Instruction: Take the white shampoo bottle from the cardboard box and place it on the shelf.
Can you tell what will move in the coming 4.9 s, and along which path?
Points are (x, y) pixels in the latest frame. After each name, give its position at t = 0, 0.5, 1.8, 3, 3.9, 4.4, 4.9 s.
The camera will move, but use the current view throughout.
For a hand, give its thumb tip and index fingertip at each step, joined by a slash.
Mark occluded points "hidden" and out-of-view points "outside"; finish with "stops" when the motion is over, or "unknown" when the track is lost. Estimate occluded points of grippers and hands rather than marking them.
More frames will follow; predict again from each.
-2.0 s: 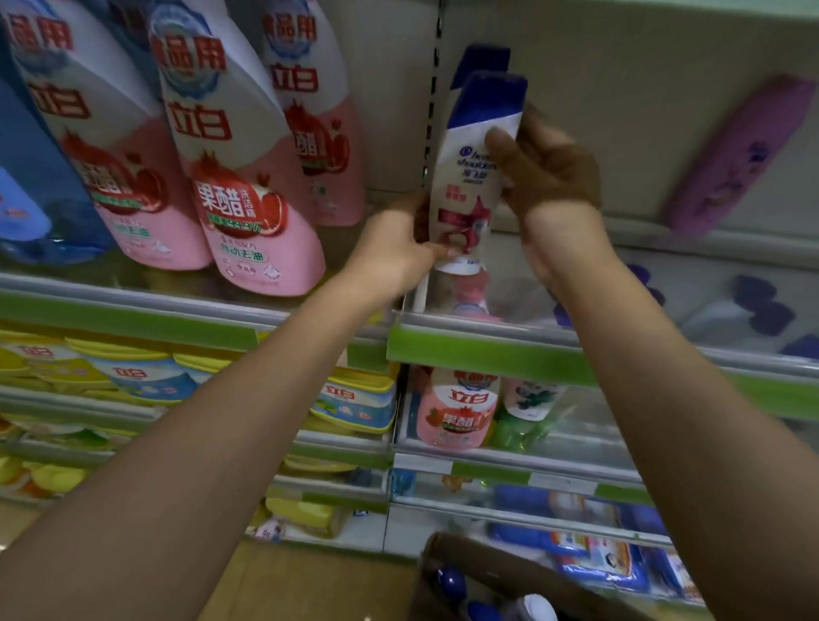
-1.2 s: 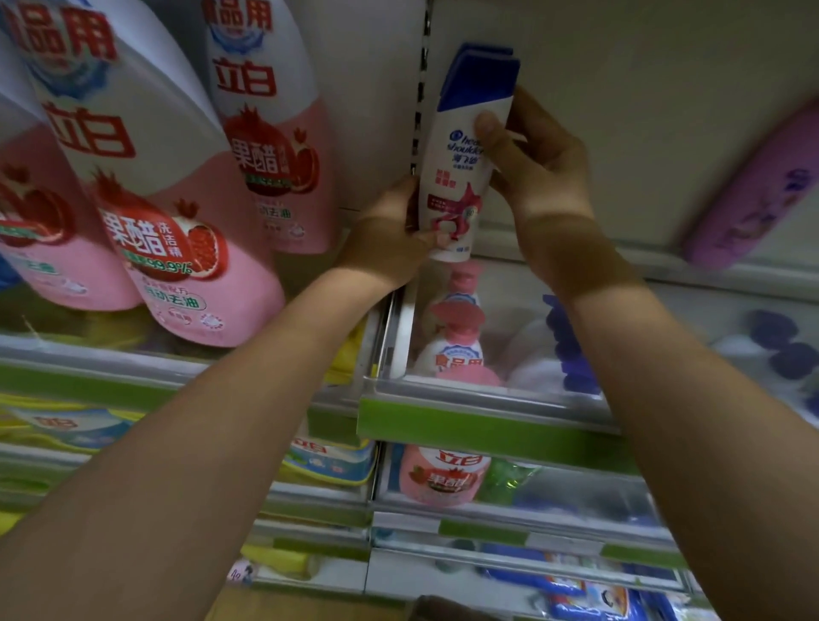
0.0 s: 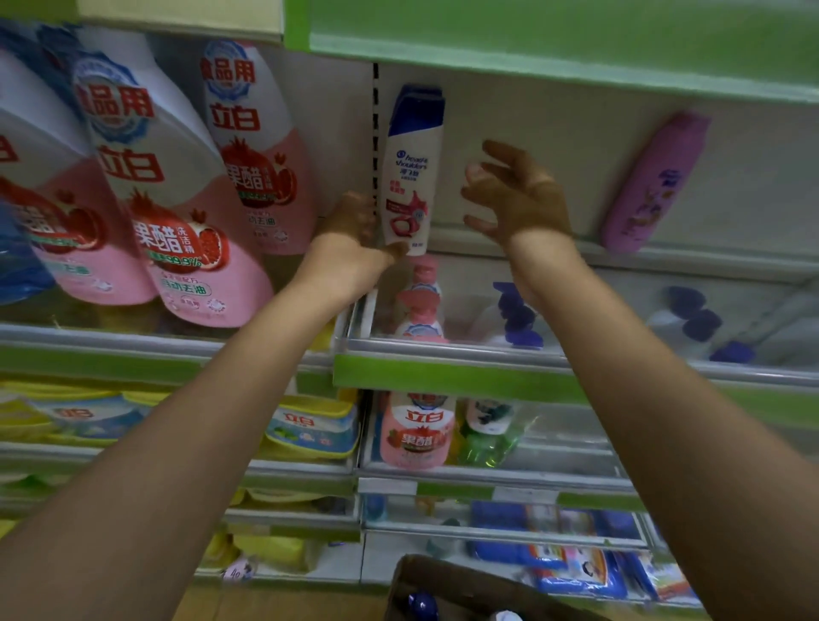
left hand: (406, 249)/(382, 211) (570, 522)/(551, 468) outside outside outside outside outside
right hand: (468, 171)/(476, 148) (648, 452)/(619, 419) outside outside outside outside outside

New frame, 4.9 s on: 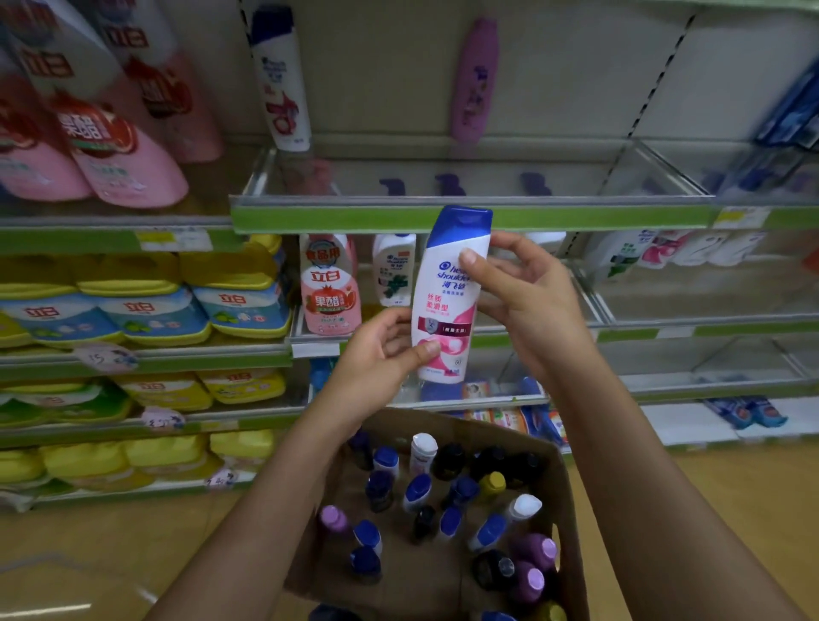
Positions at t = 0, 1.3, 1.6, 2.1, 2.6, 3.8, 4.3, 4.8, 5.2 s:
white shampoo bottle with blue cap: (450, 294) (343, 91) (351, 83) (353, 76) (351, 72) (349, 69) (353, 113) stops
left hand: (438, 343)/(432, 315) (340, 134)/(339, 127) (345, 118)/(346, 116) (345, 117)/(339, 107) (344, 109)/(339, 104) (349, 114)/(333, 110) (379, 155)/(373, 145) (408, 400)/(404, 396) (395, 500)/(393, 502)
right hand: (462, 260)/(471, 241) (345, 74)/(357, 52) (349, 66)/(359, 49) (352, 51)/(361, 39) (354, 52)/(361, 37) (367, 51)/(390, 38) (411, 123)/(408, 112) (466, 379)/(461, 369) (473, 490)/(468, 482)

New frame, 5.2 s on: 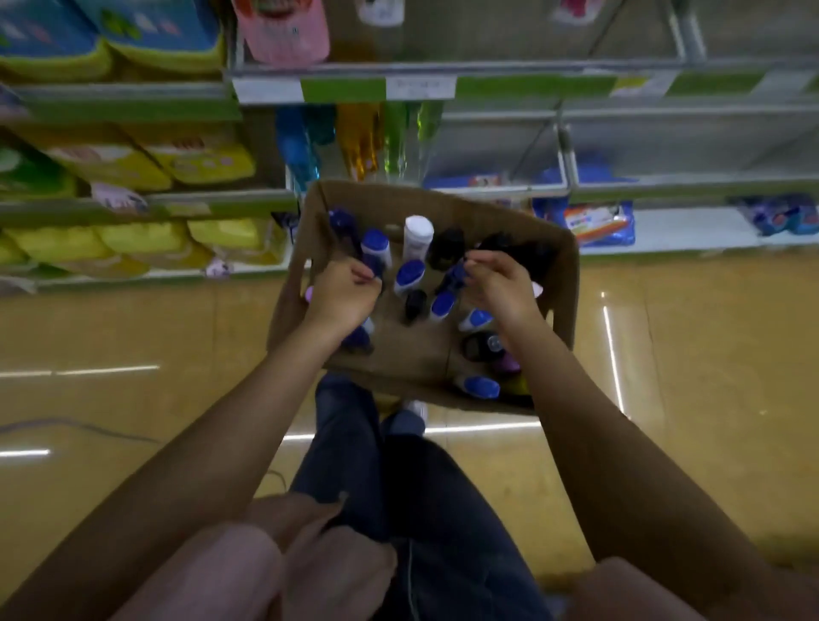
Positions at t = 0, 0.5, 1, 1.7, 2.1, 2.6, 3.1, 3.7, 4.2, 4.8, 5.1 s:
white shampoo bottle with blue cap: (442, 306) (442, 300) (440, 302) (467, 247) (498, 126) outside outside hidden hidden hidden outside
left hand: (378, 274)/(376, 275) (366, 294)/(368, 292) (356, 298)/(360, 294) (457, 310)/(435, 238) (484, 220)/(450, 165) outside outside outside outside outside outside
right hand: (471, 265)/(465, 258) (439, 307)/(452, 285) (432, 313)/(442, 283) (486, 265)/(473, 212) (545, 134)/(521, 63) outside outside unknown

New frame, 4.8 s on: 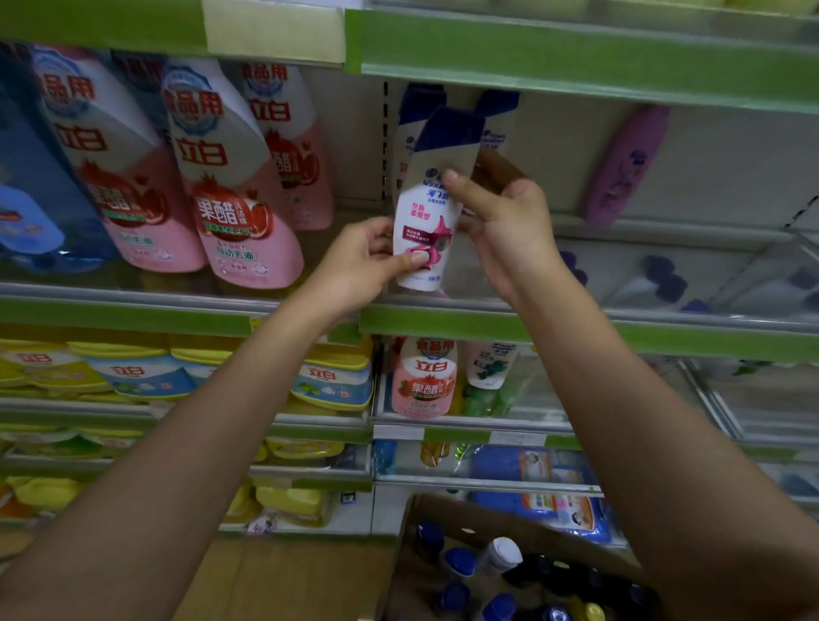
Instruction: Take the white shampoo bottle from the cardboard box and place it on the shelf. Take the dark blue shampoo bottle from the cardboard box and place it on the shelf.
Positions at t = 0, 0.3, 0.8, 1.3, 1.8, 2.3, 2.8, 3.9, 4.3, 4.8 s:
white shampoo bottle with blue cap: (434, 200) (417, 197) (417, 178) (421, 171) (423, 171) (420, 177) stops
dark blue Clear shampoo bottle: outside outside outside outside outside outside outside outside outside (631, 590)
left hand: (427, 258)/(422, 234) (414, 246)/(410, 228) (417, 228)/(403, 220) (421, 220)/(410, 207) (424, 226)/(410, 215) (473, 409)/(450, 376) outside outside outside outside
right hand: (442, 184)/(446, 168) (420, 190)/(427, 160) (423, 170)/(437, 146) (426, 165)/(446, 150) (445, 185)/(472, 165) (559, 404)/(562, 380) outside/(514, 619) outside outside/(545, 609) (713, 553)/(686, 520)

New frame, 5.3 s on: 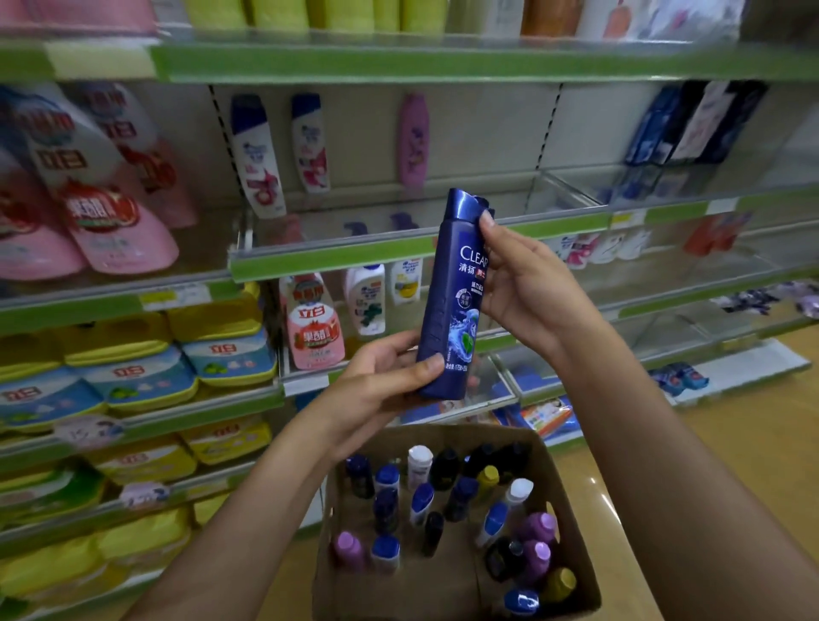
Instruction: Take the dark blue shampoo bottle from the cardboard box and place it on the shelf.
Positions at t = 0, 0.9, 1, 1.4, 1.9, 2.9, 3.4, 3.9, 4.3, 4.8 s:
dark blue Clear shampoo bottle: (456, 294) (658, 249) (659, 242) (638, 221) (596, 157) (538, 137) (527, 132) (521, 131) (523, 130) (523, 139)
left hand: (453, 372)/(454, 340) (664, 301)/(648, 285) (669, 294)/(653, 280) (640, 262)/(615, 242) (598, 194)/(590, 173) (543, 166)/(532, 155) (529, 162)/(514, 150) (523, 163)/(505, 152) (531, 161)/(503, 149) (549, 155)/(523, 145)
right hand: (476, 219)/(451, 232) (663, 195)/(654, 190) (668, 190)/(653, 183) (661, 177)/(641, 166) (611, 133)/(602, 119) (552, 123)/(548, 112) (542, 116)/(541, 105) (537, 116)/(538, 105) (539, 115)/(543, 108) (555, 145)/(564, 127)

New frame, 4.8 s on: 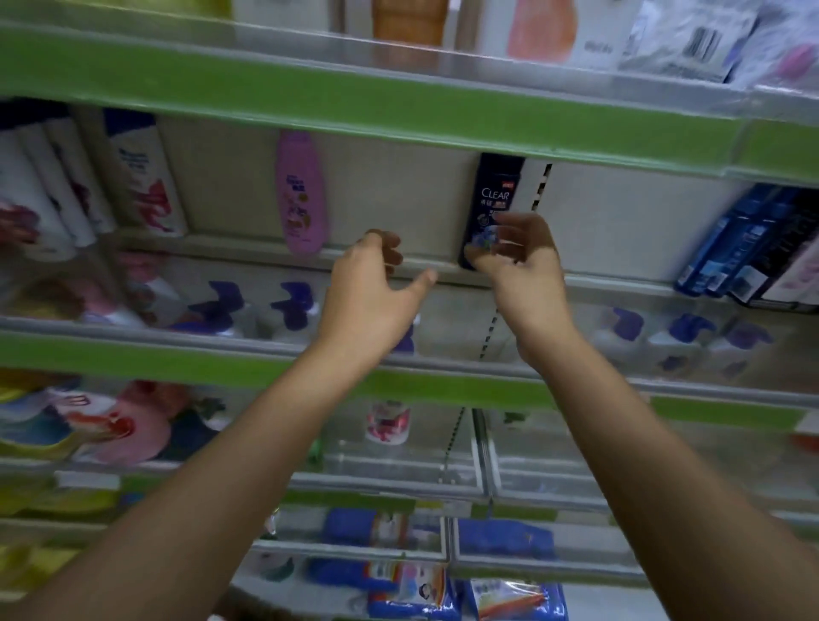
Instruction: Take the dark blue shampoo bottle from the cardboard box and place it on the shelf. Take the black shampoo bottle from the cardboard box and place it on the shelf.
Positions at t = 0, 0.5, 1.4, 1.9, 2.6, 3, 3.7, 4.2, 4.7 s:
black sunflower shampoo bottle: outside outside outside outside outside outside outside outside (72, 620)
left hand: (434, 264)/(400, 236) outside/(66, 612) outside outside outside outside outside outside outside/(115, 620)
right hand: (468, 246)/(492, 219) (142, 583)/(154, 556) outside outside outside outside outside outside (101, 532)/(138, 465)

